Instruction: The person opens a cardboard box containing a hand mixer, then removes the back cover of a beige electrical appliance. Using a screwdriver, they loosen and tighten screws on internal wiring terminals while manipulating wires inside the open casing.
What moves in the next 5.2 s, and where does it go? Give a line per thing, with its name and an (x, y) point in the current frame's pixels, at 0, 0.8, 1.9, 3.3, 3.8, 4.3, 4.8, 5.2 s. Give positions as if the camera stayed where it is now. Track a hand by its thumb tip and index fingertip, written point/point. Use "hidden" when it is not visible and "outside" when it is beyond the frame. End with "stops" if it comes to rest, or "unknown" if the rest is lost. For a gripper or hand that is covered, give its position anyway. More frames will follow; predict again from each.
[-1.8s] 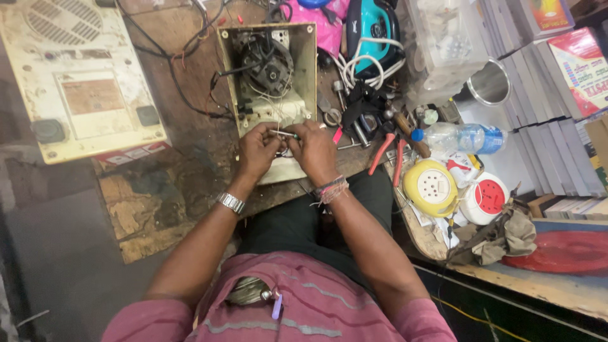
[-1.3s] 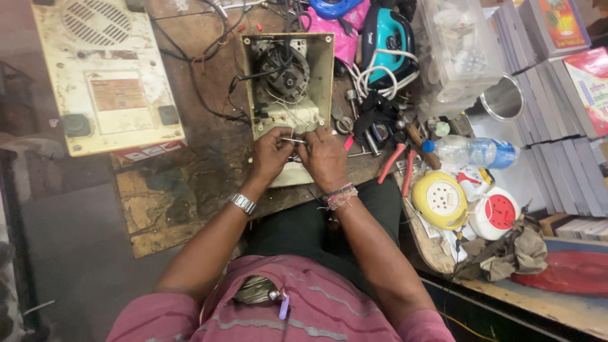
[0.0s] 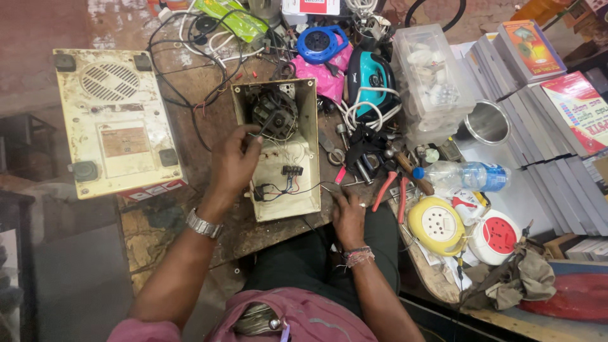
black power cord: (255, 134) (286, 141) (288, 134) (279, 102) (277, 104) (275, 101) (277, 103) (280, 101)
left hand: (258, 139)/(256, 130) (288, 169)/(280, 171) (267, 91)/(270, 82) (275, 119)/(275, 114) (273, 110)/(272, 103) (271, 112)/(269, 105) (276, 120)/(268, 113) (288, 121)/(282, 118)
right hand: (337, 207)/(335, 192) (290, 140)/(278, 138) (294, 161)/(287, 163) (287, 115)/(292, 98) (280, 126)/(279, 104) (278, 127)/(278, 102) (295, 116)/(283, 99) (294, 118)/(285, 102)

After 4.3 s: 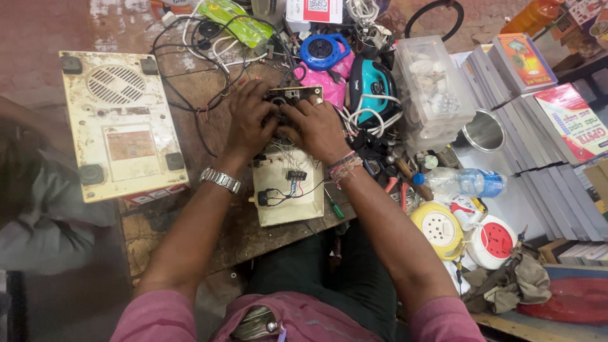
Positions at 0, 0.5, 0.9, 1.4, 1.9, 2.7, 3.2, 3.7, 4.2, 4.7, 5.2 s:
black power cord: (279, 106) (281, 109) (284, 107) (285, 110) (290, 139) (300, 154) (303, 161) (301, 158) (299, 157) (309, 152) (305, 152)
left hand: (276, 117)/(274, 111) (280, 126)/(272, 118) (292, 126)/(286, 124) (284, 122)/(281, 126) (276, 108)/(283, 99) (278, 121)/(284, 110) (276, 117)/(283, 102) (290, 79)/(279, 82) (288, 65)/(277, 68) (289, 68)/(286, 77) (287, 52)/(282, 72)
right hand: (282, 132)/(283, 107) (299, 122)/(288, 105) (298, 124)/(290, 108) (287, 136)/(285, 120) (284, 173)/(294, 168) (314, 204)/(308, 214) (318, 236)/(312, 240) (316, 235)/(306, 235) (324, 223)/(321, 213) (338, 248)/(342, 242) (337, 216)/(329, 216)

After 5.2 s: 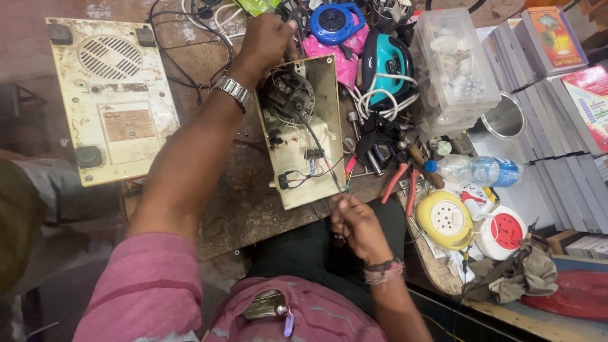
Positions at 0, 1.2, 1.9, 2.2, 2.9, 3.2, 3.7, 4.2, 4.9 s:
black power cord: (313, 135) (301, 145) (310, 138) (312, 138) (308, 133) (299, 138) (305, 137) (325, 117) (321, 121)
left hand: (297, 23)/(290, 46) (301, 29)/(289, 45) (300, 29)/(283, 45) (302, 31)/(282, 44) (297, 29)/(278, 44) (295, 30)/(275, 39) (293, 39)/(288, 50) stops
right hand: (344, 202)/(335, 201) (296, 238)/(296, 225) (323, 103)/(322, 92) (357, 112)/(361, 101) (324, 171)/(331, 156) (316, 177)/(314, 173) (328, 187)/(322, 187) (372, 134)/(372, 132) (288, 253)/(287, 246)

